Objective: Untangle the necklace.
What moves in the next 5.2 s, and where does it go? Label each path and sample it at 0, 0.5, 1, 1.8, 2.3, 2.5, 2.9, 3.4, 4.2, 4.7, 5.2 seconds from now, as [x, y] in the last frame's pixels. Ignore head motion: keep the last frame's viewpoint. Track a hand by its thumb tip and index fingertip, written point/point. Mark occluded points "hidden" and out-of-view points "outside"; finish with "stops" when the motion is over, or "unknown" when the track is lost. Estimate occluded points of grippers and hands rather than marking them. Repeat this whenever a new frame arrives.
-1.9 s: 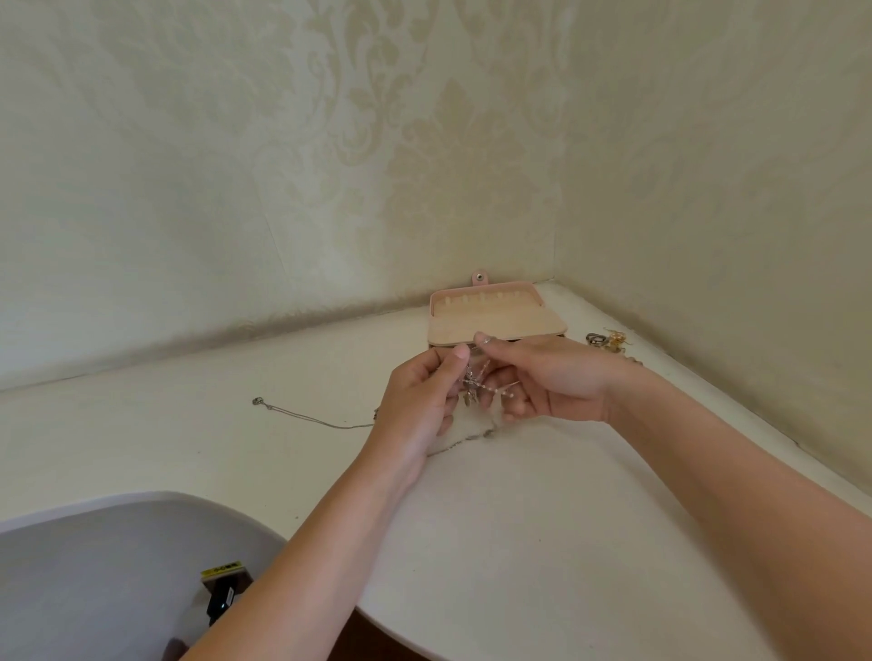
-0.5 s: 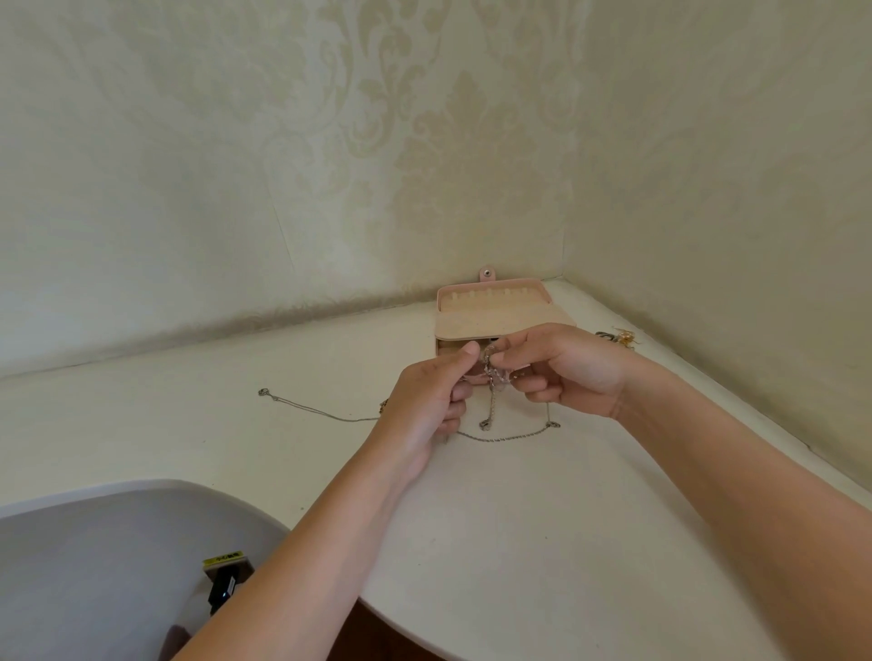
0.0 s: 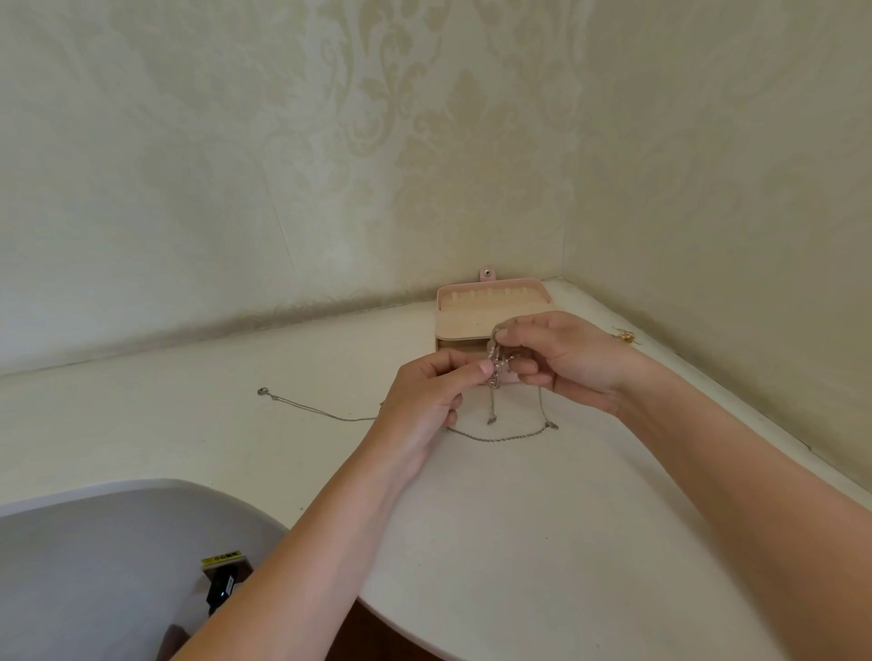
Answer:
tangled bunch of necklaces: [496, 373] [487, 375] [484, 370] [472, 363] [461, 357] [464, 356] [472, 375] [473, 396] [461, 429] stops
left hand: [488, 367]/[489, 372] [474, 354]/[477, 351] [469, 351]/[479, 347] [456, 349]/[474, 321] [452, 345]/[460, 312] [453, 342]/[465, 312] [461, 336]/[483, 328] [469, 342]/[490, 345] [467, 359]/[480, 331] [460, 351]/[469, 335] [460, 345]/[466, 326]
right hand: [493, 339]/[497, 356] [484, 356]/[485, 356] [481, 346]/[472, 350] [475, 342]/[481, 342] [471, 352]/[469, 347] [471, 353]/[475, 342] [503, 317]/[503, 331] [546, 270]/[547, 278] [488, 356]/[483, 354] [466, 366]/[470, 358] [465, 353]/[468, 352]

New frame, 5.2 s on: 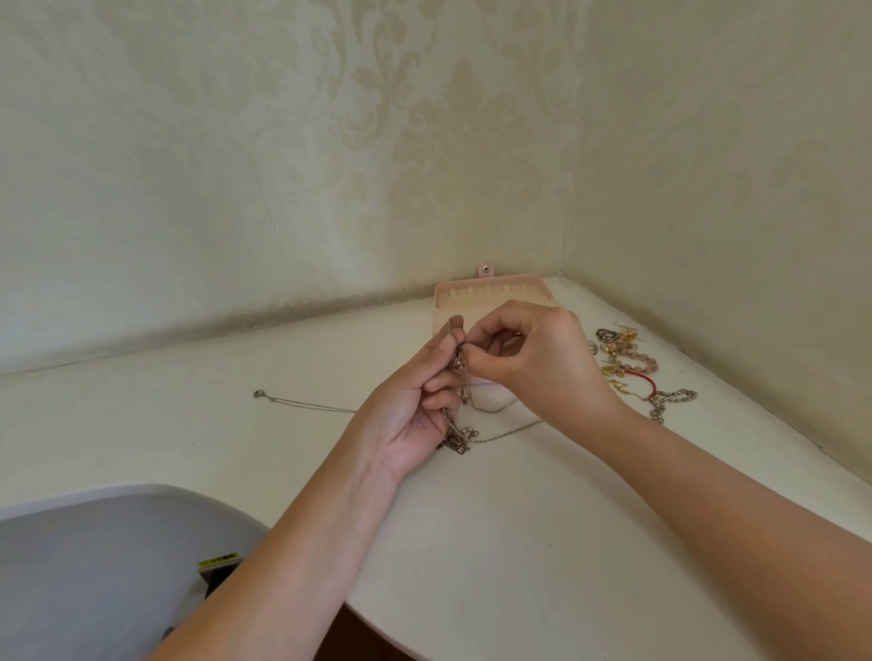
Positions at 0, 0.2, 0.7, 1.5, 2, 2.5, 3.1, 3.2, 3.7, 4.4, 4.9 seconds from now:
left hand: [458, 343]/[465, 324] [463, 346]/[467, 322] [459, 338]/[463, 324] [467, 346]/[456, 314] [481, 355]/[479, 321] [479, 362]/[481, 328] [472, 359]/[472, 321] [470, 356]/[468, 315] [469, 353]/[466, 308] [455, 332]/[445, 298] [438, 323]/[451, 314]
right hand: [463, 351]/[466, 350] [466, 348]/[470, 350] [461, 341]/[456, 339] [471, 348]/[473, 350] [479, 362]/[480, 361] [478, 365]/[475, 369] [474, 359]/[473, 363] [470, 361]/[470, 356] [482, 352]/[474, 348] [502, 331]/[522, 334] [520, 322]/[518, 314]

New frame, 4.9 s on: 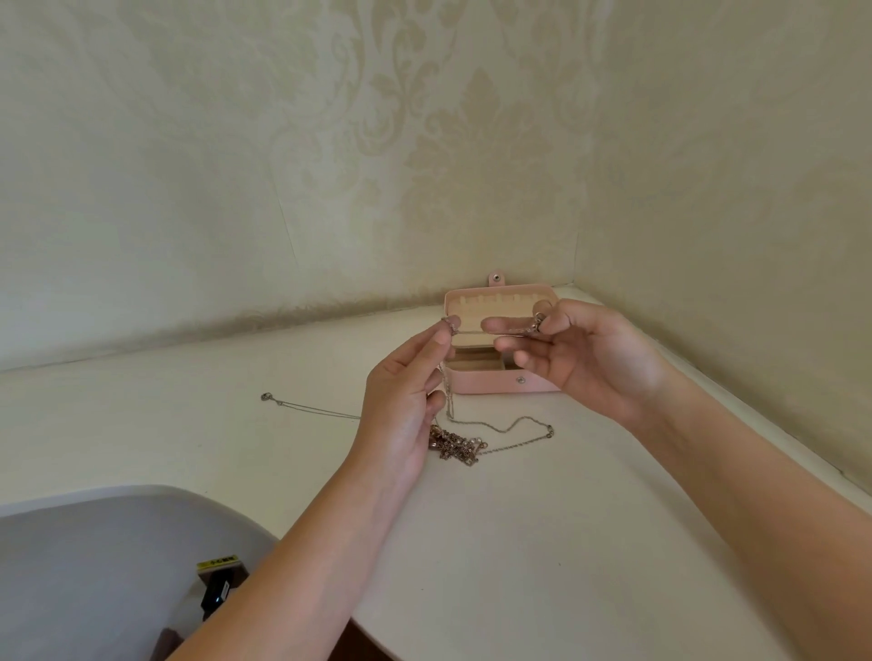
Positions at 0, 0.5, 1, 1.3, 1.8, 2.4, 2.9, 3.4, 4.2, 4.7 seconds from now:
left hand: [450, 332]/[464, 324] [462, 358]/[481, 319] [478, 364]/[497, 322] [478, 363]/[497, 319] [474, 349]/[480, 332] [483, 349]/[502, 366] [483, 356]/[493, 348] [483, 357]/[493, 352] [485, 356]/[490, 356] [482, 355]/[485, 358]
right hand: [533, 334]/[532, 325] [503, 328]/[504, 335] [489, 345]/[495, 341] [486, 345]/[485, 339] [482, 347]/[488, 353] [485, 358]/[493, 362] [489, 363]/[497, 367] [488, 343]/[489, 375] [499, 363]/[503, 369] [493, 400]/[478, 394]

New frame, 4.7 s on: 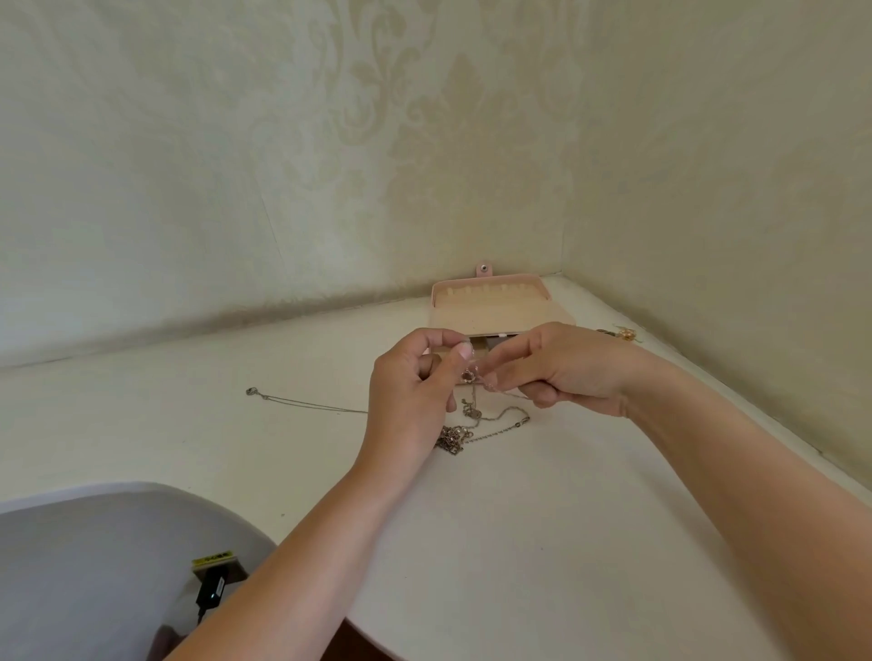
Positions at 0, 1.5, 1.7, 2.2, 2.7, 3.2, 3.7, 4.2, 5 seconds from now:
left hand: [465, 344]/[468, 347] [449, 313]/[455, 362] [447, 314]/[462, 361] [450, 316]/[470, 360] [455, 321]/[471, 365] [443, 313]/[473, 359] [432, 310]/[459, 351] [445, 320]/[495, 395] [464, 320]/[518, 379]
right hand: [477, 388]/[461, 382] [453, 356]/[472, 353] [452, 350]/[464, 345] [460, 343]/[463, 340] [456, 372]/[475, 356] [481, 347]/[509, 334] [471, 323]/[461, 317] [500, 300]/[488, 283] [523, 292]/[498, 275]

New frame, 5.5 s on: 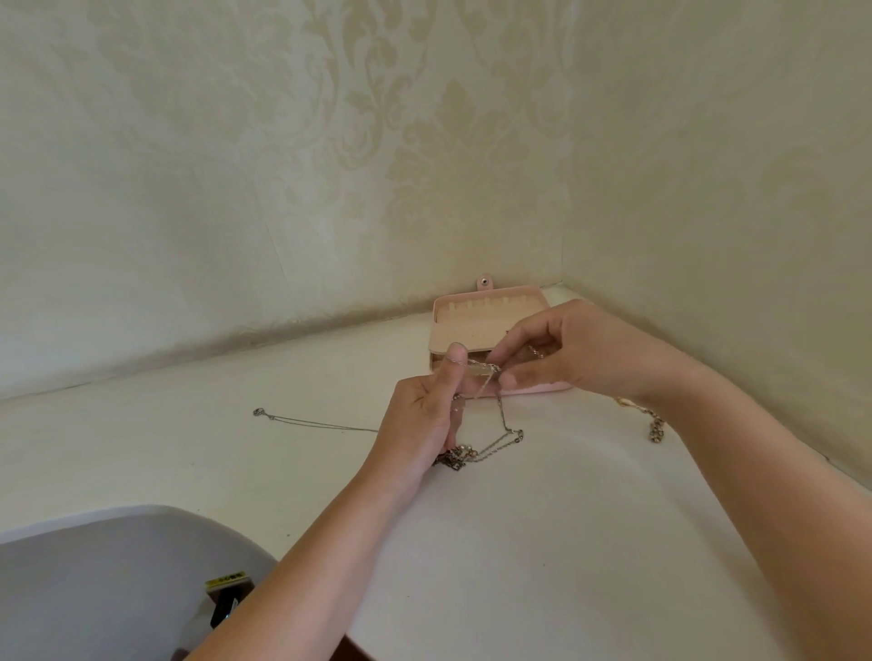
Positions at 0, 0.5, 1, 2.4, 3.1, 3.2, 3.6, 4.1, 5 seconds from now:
tangled bunch of necklaces: [458, 454] [449, 453] [450, 454] [427, 451] [363, 452] [363, 449] [364, 436] [382, 463] [419, 452]
thin silver chain: hidden [553, 420] [600, 436] [588, 423] stops
left hand: [465, 346]/[494, 403] [455, 364]/[454, 334] [448, 366]/[472, 342] [465, 394]/[470, 400] [398, 416]/[401, 417] [395, 411]/[397, 416] [370, 380]/[371, 407] [403, 398]/[404, 420] [426, 395]/[410, 459]
right hand: [495, 386]/[487, 371] [515, 382]/[519, 382] [584, 397]/[567, 407] [605, 244]/[564, 238] [526, 346]/[517, 369] [533, 357]/[528, 385] [541, 359]/[543, 386] [455, 400]/[463, 387] [420, 401]/[432, 398]

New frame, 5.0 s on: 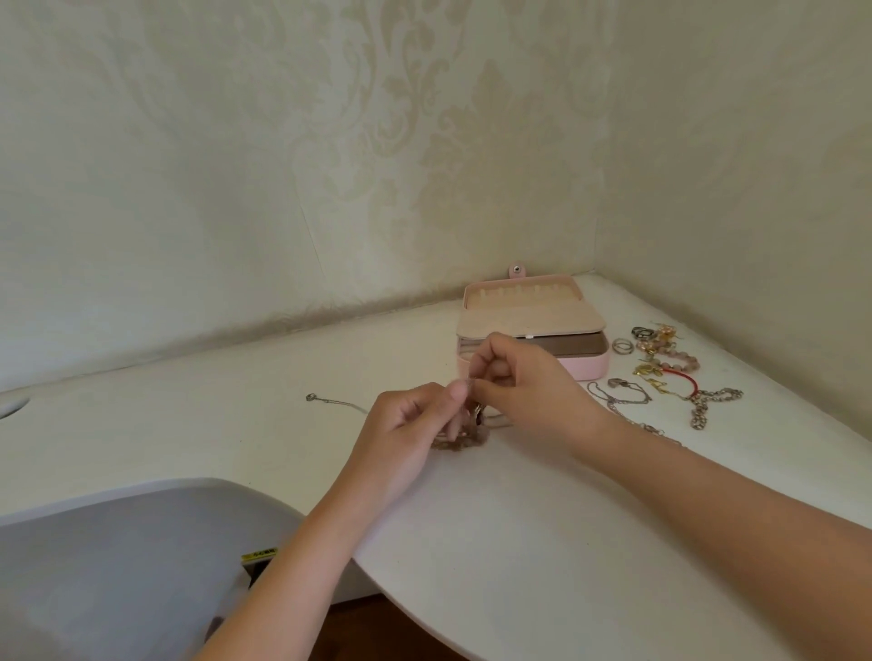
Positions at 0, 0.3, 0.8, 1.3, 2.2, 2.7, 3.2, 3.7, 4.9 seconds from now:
tangled bunch of necklaces: [461, 432] [469, 430] [432, 428] [424, 451] [439, 435] [433, 422] [432, 415] [444, 428] [472, 427]
left hand: [469, 377]/[454, 438] [472, 390]/[484, 423] [388, 362]/[409, 373] [412, 373]/[433, 386] [422, 373]/[447, 394] [390, 370]/[407, 394] [384, 375]/[399, 378] [429, 376]/[444, 385] [467, 400]/[463, 417]
right hand: [459, 384]/[472, 381] [471, 364]/[464, 391] [448, 368]/[460, 395] [474, 342]/[461, 365] [502, 347]/[458, 339] [534, 339]/[524, 320] [520, 316]/[552, 386] [554, 374]/[561, 385] [446, 389]/[456, 398]

